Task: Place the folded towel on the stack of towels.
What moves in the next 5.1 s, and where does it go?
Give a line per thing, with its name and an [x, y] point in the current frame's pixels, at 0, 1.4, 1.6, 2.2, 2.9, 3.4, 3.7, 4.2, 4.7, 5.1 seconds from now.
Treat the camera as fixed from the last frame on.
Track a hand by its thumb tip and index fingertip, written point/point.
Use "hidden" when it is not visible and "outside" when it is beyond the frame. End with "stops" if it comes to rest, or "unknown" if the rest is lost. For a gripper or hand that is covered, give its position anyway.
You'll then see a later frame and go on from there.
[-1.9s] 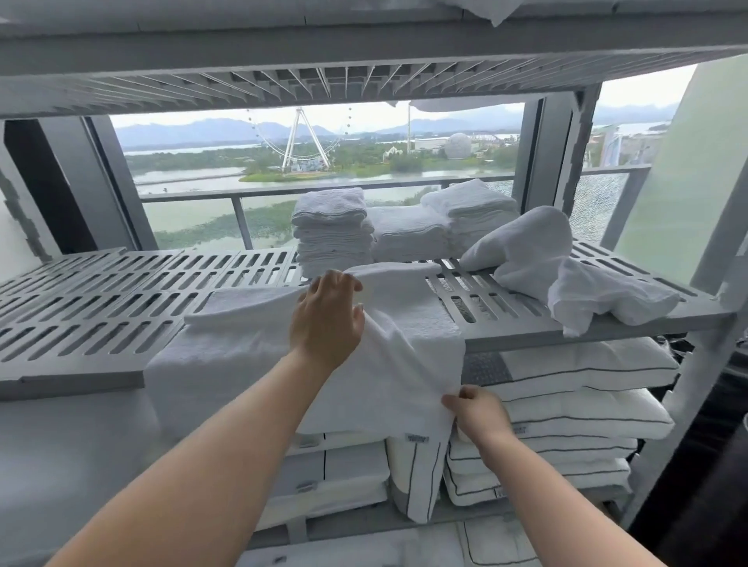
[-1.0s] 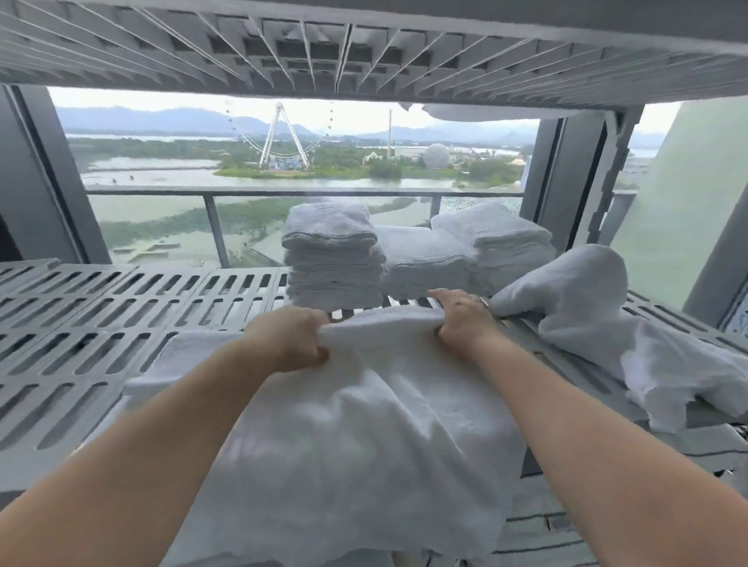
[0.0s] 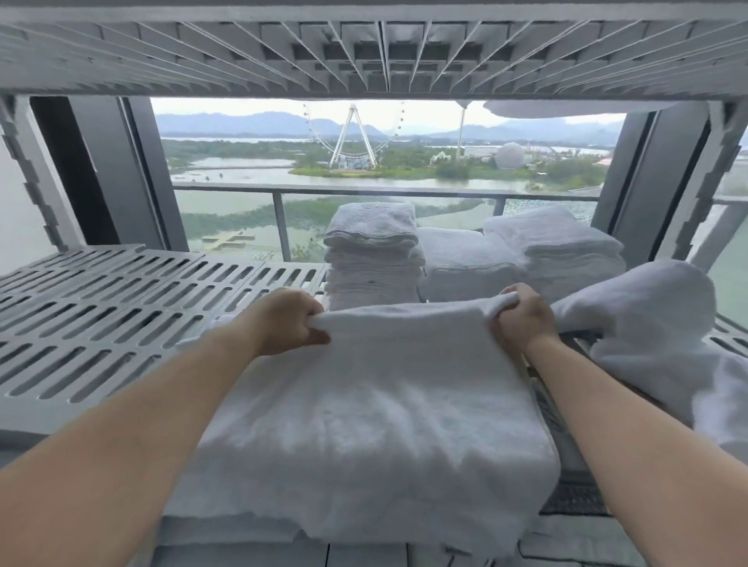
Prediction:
white hand towel: [362, 409] [312, 438] [325, 449] [326, 440] [305, 441] [319, 443] [313, 435] [320, 444] [334, 451] [343, 464]
left hand: [328, 340]/[308, 335] [417, 460]/[395, 443] [315, 411]/[326, 377] [255, 358]/[262, 357] [195, 362]/[212, 368] [232, 363]/[241, 371] [270, 354]/[266, 361] [341, 380]/[344, 370] [365, 388]/[364, 368] [345, 545]/[350, 426]
right hand: [508, 301]/[502, 301] [531, 423]/[511, 431] [526, 428]/[509, 441] [354, 389]/[360, 346] [318, 380]/[349, 405] [344, 380]/[359, 410] [346, 373]/[363, 406] [408, 416]/[438, 414] [501, 439]/[472, 403] [475, 452]/[489, 413]

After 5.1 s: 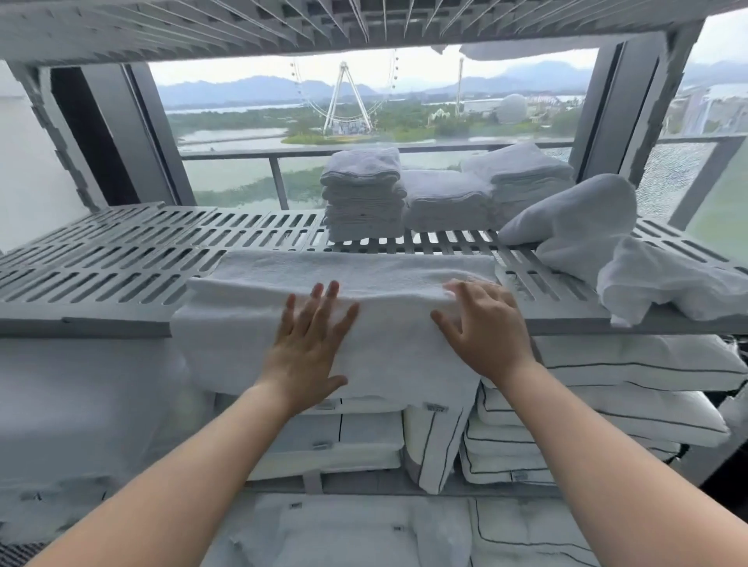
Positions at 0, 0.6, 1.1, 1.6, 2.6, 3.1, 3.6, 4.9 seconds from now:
white hand towel: [345, 327] [338, 327] [343, 330] [331, 329] [370, 262] [364, 286] [349, 286] [339, 277]
left hand: [350, 383]/[348, 301] [345, 398]/[341, 313] [340, 392]/[343, 310] [358, 446]/[352, 340] [333, 212]/[309, 224] [361, 254]/[340, 254] [310, 266]/[303, 254] [210, 246]/[226, 226]
right hand: [438, 311]/[450, 289] [473, 399]/[491, 379] [447, 393]/[451, 388] [442, 355]/[436, 371] [495, 229]/[475, 231] [404, 237]/[401, 233] [335, 257]/[322, 237] [304, 231]/[309, 234]

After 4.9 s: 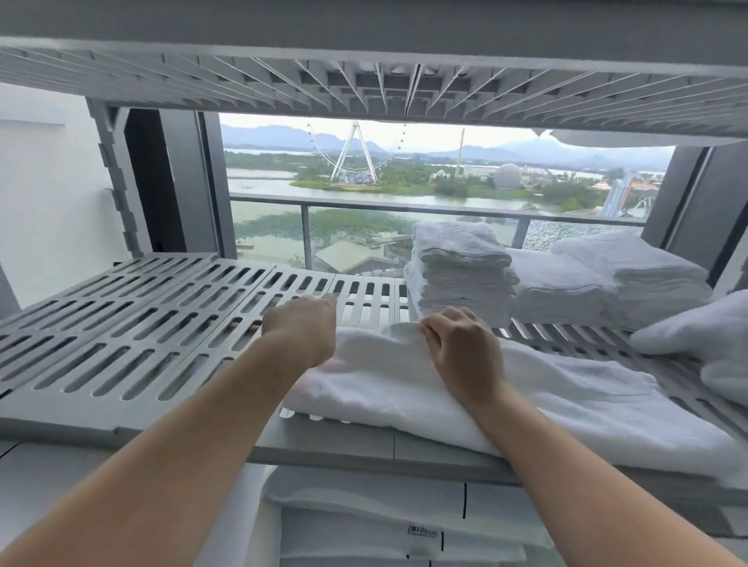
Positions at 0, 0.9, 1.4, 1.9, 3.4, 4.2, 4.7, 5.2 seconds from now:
white hand towel: [473, 392] [484, 395] [452, 396] [452, 397] [474, 400] [468, 399] [476, 398] [486, 400]
left hand: [309, 334]/[324, 307] [322, 323]/[330, 310] [509, 355]/[510, 358] [569, 365]/[553, 358] [645, 396]/[638, 405] [690, 432]/[656, 396] [698, 439]/[676, 432] [725, 432]/[719, 437]
right hand: [426, 326]/[428, 328] [434, 343]/[437, 346] [579, 361]/[563, 356] [618, 364]/[625, 363] [643, 390]/[641, 386] [640, 381]/[643, 385] [647, 382]/[646, 389] [640, 364]/[639, 381]

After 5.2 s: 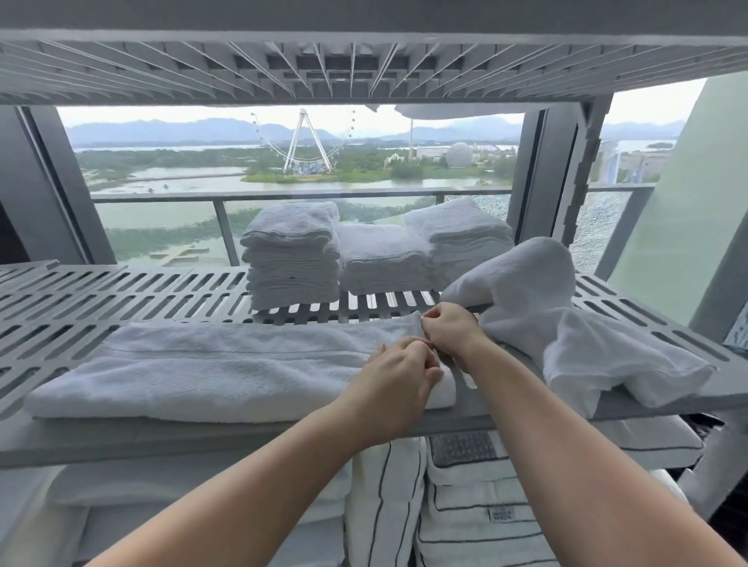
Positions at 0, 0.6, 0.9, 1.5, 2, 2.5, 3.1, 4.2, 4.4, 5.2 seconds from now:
white hand towel: [245, 372] [246, 370] [248, 370] [235, 368] [218, 369] [166, 373] [160, 373] [219, 368] [219, 369] [354, 230]
left hand: [437, 369]/[435, 374] [399, 379]/[380, 329] [397, 373]/[362, 320] [291, 362]/[293, 337] [138, 329]/[159, 326] [52, 309]/[118, 328] [124, 307]/[146, 303] [167, 374]/[163, 337] [164, 383]/[176, 347] [319, 238]/[329, 206]
right hand: [419, 319]/[418, 334] [394, 325]/[422, 335] [398, 322]/[401, 334] [318, 266]/[316, 268] [198, 260]/[195, 260] [132, 322]/[128, 321] [69, 369]/[70, 374] [241, 380]/[240, 379] [258, 409]/[244, 379] [392, 277]/[379, 232]

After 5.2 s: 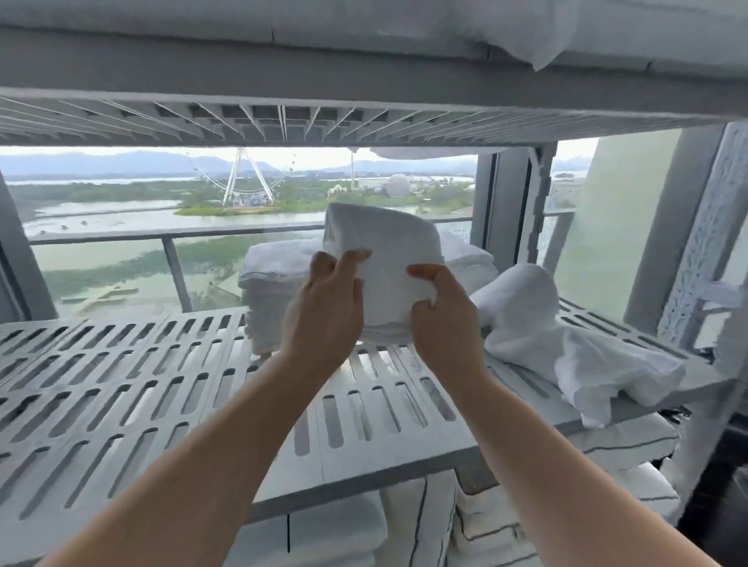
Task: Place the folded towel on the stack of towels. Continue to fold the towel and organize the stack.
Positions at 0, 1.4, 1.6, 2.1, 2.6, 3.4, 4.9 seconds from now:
white hand towel: [383, 269] [367, 253] [366, 253] [370, 256] stops
white hand towel: [561, 339] [561, 339] [561, 339] [561, 339] [549, 341] [490, 349] [344, 408]
left hand: [355, 278]/[362, 247] [363, 277]/[371, 266] [363, 273]/[370, 269] [384, 312]/[392, 300] [423, 348]/[420, 342] [437, 362]/[418, 338] [215, 305]/[200, 327]
right hand: [428, 311]/[411, 270] [406, 257]/[393, 248] [407, 260]/[400, 245] [416, 273]/[407, 262] [488, 342]/[521, 287] [497, 307]/[497, 284] [339, 396]/[314, 353]

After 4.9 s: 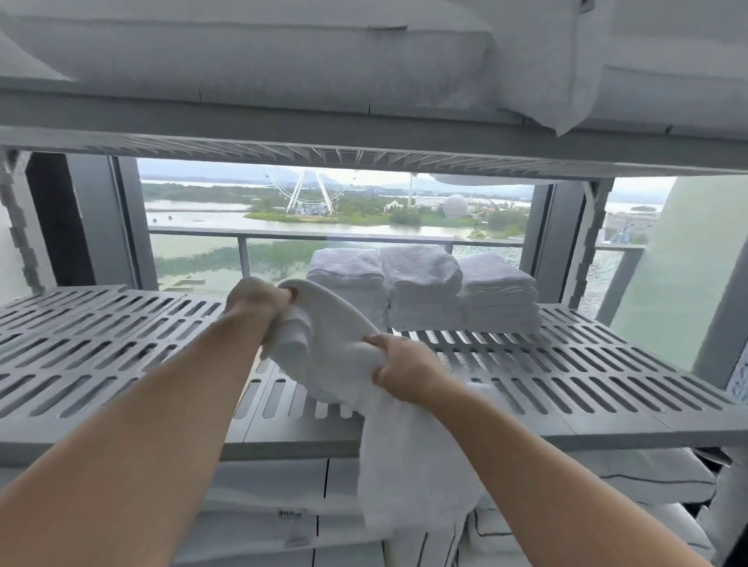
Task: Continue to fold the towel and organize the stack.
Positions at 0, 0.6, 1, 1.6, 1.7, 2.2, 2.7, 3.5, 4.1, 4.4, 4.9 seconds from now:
white hand towel: [380, 397] [384, 389] [368, 393] [377, 388] [369, 395] [356, 405] [335, 403] [394, 417] [344, 405] [330, 405] [326, 413]
left hand: [292, 291]/[280, 306] [294, 322]/[281, 335] [341, 371]/[348, 367] [303, 356]/[308, 361] [303, 381]/[309, 380] [322, 402]/[308, 394] [319, 397]/[311, 398] [263, 385]/[260, 378] [281, 390]/[278, 378] [287, 402]/[280, 393] [261, 380]/[268, 382]
right hand: [380, 374]/[363, 338] [359, 401]/[376, 371] [369, 402]/[369, 376] [464, 355]/[455, 348] [457, 384]/[450, 379] [505, 400]/[480, 390] [518, 432]/[493, 397] [508, 407]/[495, 402] [459, 402]/[447, 386] [429, 406]/[433, 385] [425, 400]/[432, 379]

